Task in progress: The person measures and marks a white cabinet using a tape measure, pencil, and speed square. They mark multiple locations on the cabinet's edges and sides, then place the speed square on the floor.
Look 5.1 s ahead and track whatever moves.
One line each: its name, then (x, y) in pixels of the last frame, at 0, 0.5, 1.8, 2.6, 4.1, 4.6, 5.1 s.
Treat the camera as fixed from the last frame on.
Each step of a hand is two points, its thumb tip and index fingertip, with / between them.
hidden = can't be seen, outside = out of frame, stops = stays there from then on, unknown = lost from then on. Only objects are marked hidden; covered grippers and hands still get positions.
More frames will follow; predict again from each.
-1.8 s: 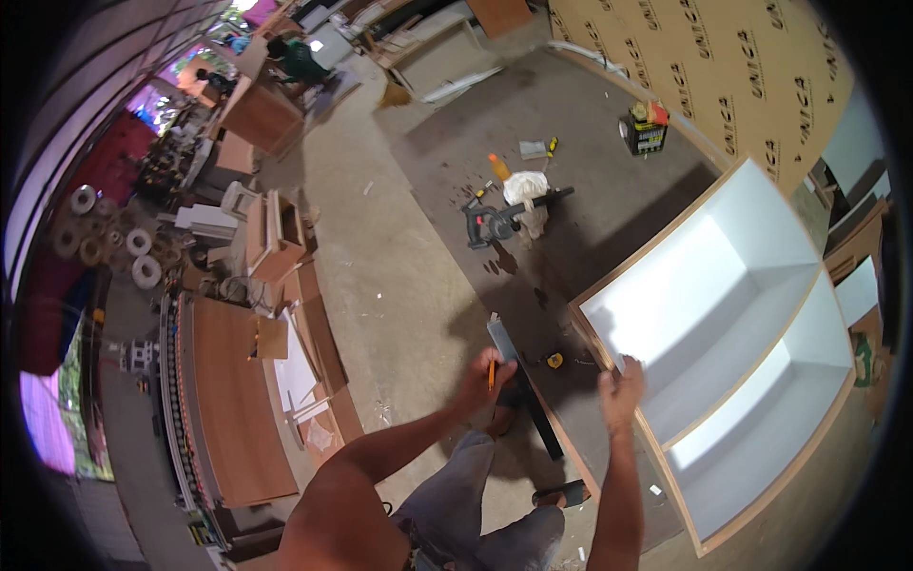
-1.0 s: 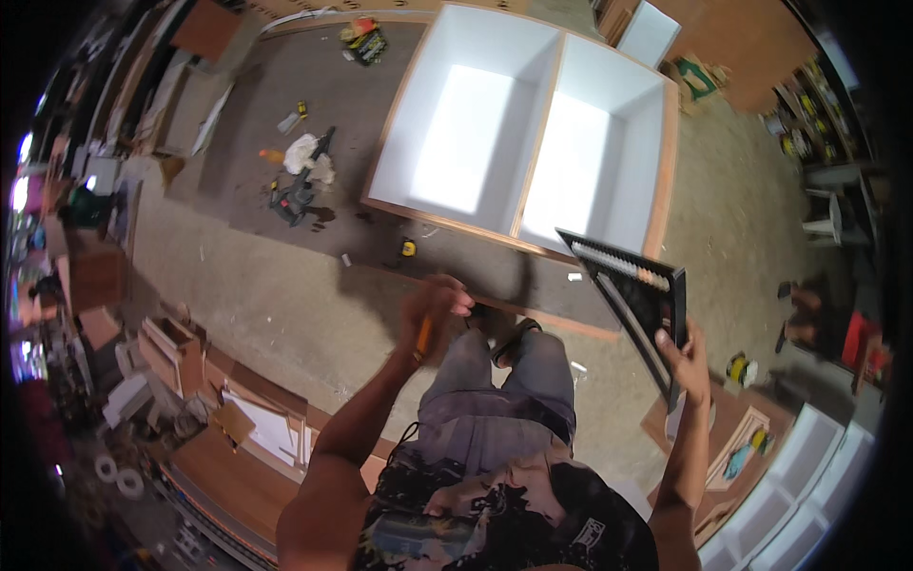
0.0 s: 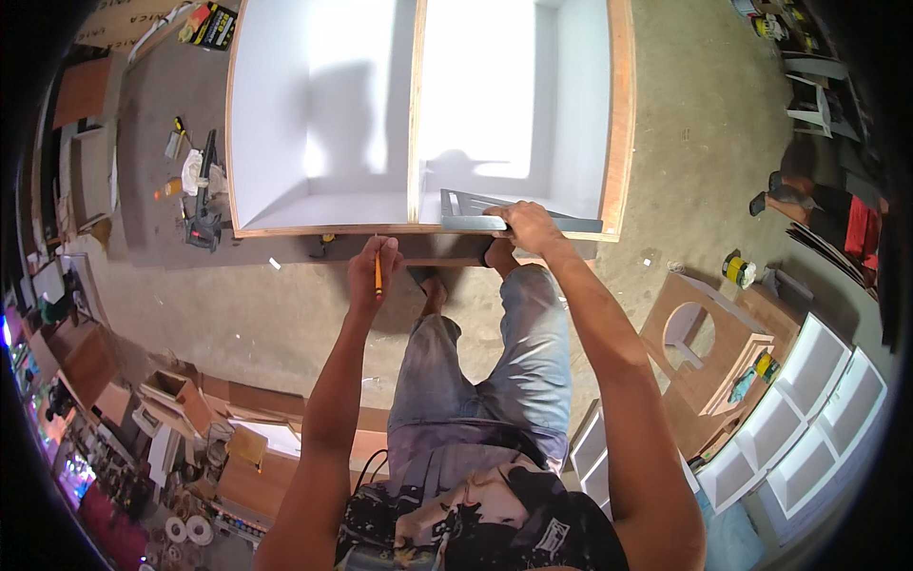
black triangular speed square: (499, 213) (479, 218) (469, 220) (478, 219) (478, 219) (478, 219) (470, 220)
orange-yellow pencil: (378, 273) (365, 223) (369, 218) (373, 220) (381, 206) (377, 210) (375, 231)
left hand: (389, 242)/(391, 252) (371, 196)/(359, 200) (369, 199)/(361, 198) (373, 198)/(362, 202) (373, 193)/(343, 183) (368, 194)/(340, 182) (384, 204)/(360, 190)
right hand: (500, 233)/(487, 211) (478, 243)/(473, 217) (465, 242)/(459, 219) (468, 97)/(477, 96) (352, 80)/(360, 51) (436, 141)/(438, 123) (486, 239)/(487, 213)

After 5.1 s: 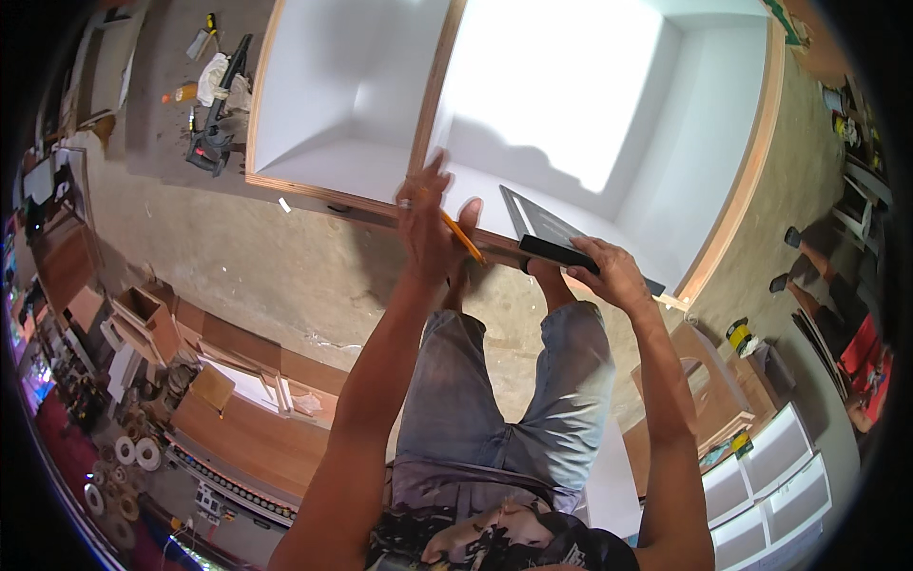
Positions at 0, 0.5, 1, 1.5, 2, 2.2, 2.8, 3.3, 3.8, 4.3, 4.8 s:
black triangular speed square: (553, 238) (553, 239) (555, 240) (550, 239) (552, 239) (555, 240) (554, 239) (563, 235) (572, 239) (556, 238) (602, 222)
orange-yellow pencil: (459, 234) (496, 252) (498, 143) (479, 152) (479, 160) (485, 158) (499, 177) (406, 288) hidden hidden hidden
yellow and black tape measure: (354, 192) (354, 192) (354, 192) (354, 192) (354, 192) (354, 192) (354, 192) (354, 192) (396, 227) (438, 263) (488, 424)
left hand: (479, 199)/(455, 172) (512, 259)/(501, 228) (526, 143)/(517, 151) (484, 165)/(478, 169) (488, 175)/(472, 171) (493, 176)/(476, 172) (514, 213)/(505, 231) (418, 295)/(413, 300) (367, 197)/(355, 198) (449, 273)/(436, 265) (480, 397)/(472, 386)
right hand: (571, 272)/(578, 239) (577, 274)/(577, 242) (566, 279)/(581, 244) (558, 280)/(581, 249) (558, 280)/(581, 250) (559, 278)/(583, 252) (559, 273)/(585, 252) (573, 268)/(595, 246) (591, 287)/(601, 246) (572, 274)/(593, 244) (612, 272)/(632, 254)

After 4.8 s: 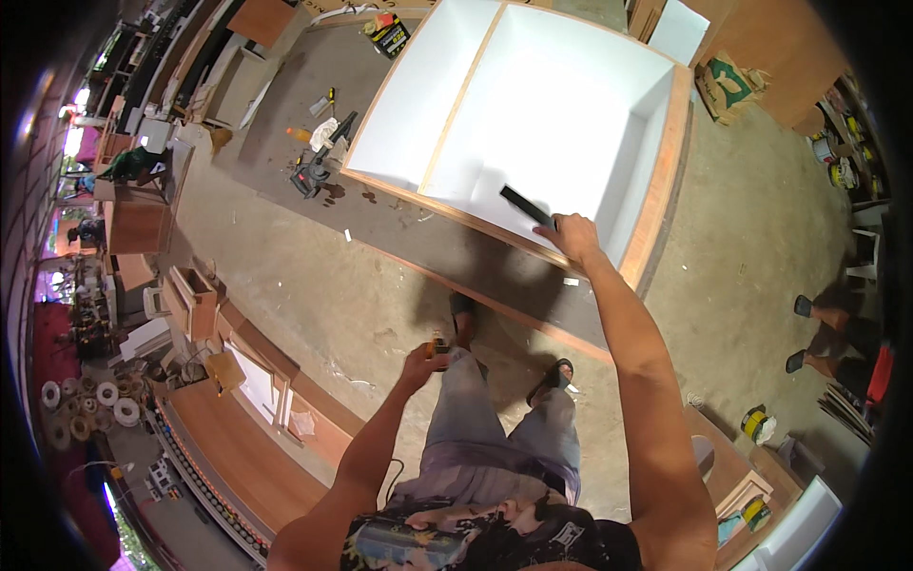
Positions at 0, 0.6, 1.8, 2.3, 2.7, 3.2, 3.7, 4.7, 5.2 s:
black triangular speed square: (534, 211) (733, 391) (798, 326) (820, 185) (768, 41) outside outside (465, 5) (468, 3)
orange-yellow pencil: hidden hidden (721, 251) (735, 141) (738, 135) (720, 94) (703, 45) outside outside
yellow and black tape measure: (438, 345) (475, 388) (752, 266) (763, 145) (773, 119) (741, 64) (708, 15) outside outside
left hand: (445, 357)/(442, 355) (481, 378)/(472, 388) (735, 249)/(717, 271) (745, 144)/(739, 163) (745, 132)/(748, 149) (724, 89)/(732, 101) (703, 36)/(710, 43) outside outside
right hand: (533, 231)/(557, 232) (740, 413)/(735, 406) (794, 338)/(793, 343) (822, 208)/(821, 207) (768, 56)/(764, 53) outside outside (485, 8)/(492, 12) outside/(513, 7)

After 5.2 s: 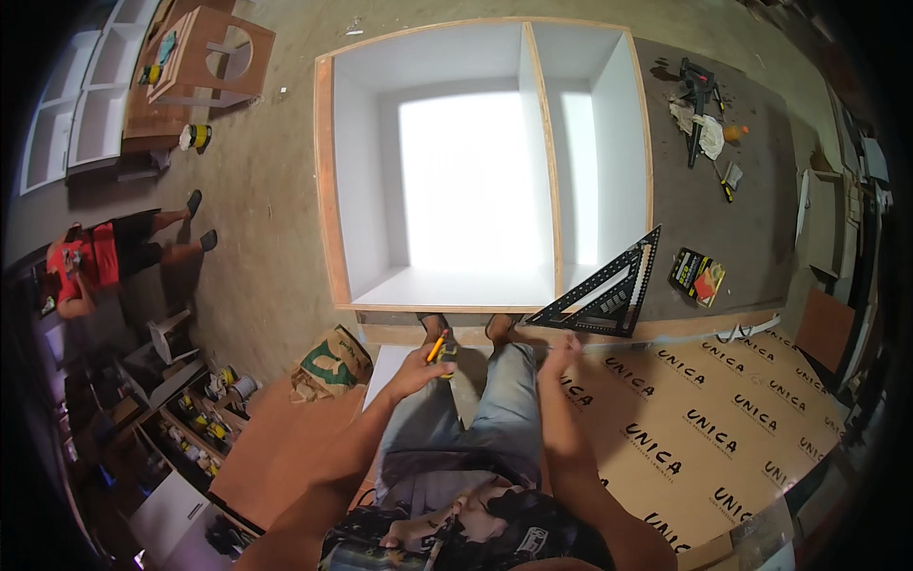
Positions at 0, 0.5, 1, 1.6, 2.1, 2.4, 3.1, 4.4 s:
orange-yellow pencil: (437, 345) (438, 326) (426, 280) (451, 290) (445, 288) (442, 288) (448, 309) (458, 315)
yellow and black tape measure: (447, 357) (466, 345) (489, 302) (507, 304) stops
left hand: (454, 365)/(450, 355) (451, 338)/(455, 344) (446, 289)/(437, 296) (456, 301)/(445, 305) (453, 301)/(444, 306) (450, 294)/(442, 301) (466, 303)/(470, 304) (469, 311)/(461, 314)
right hand: (564, 331)/(561, 328) (457, 338)/(457, 336) (484, 308)/(486, 297) (501, 304)/(505, 304) stops

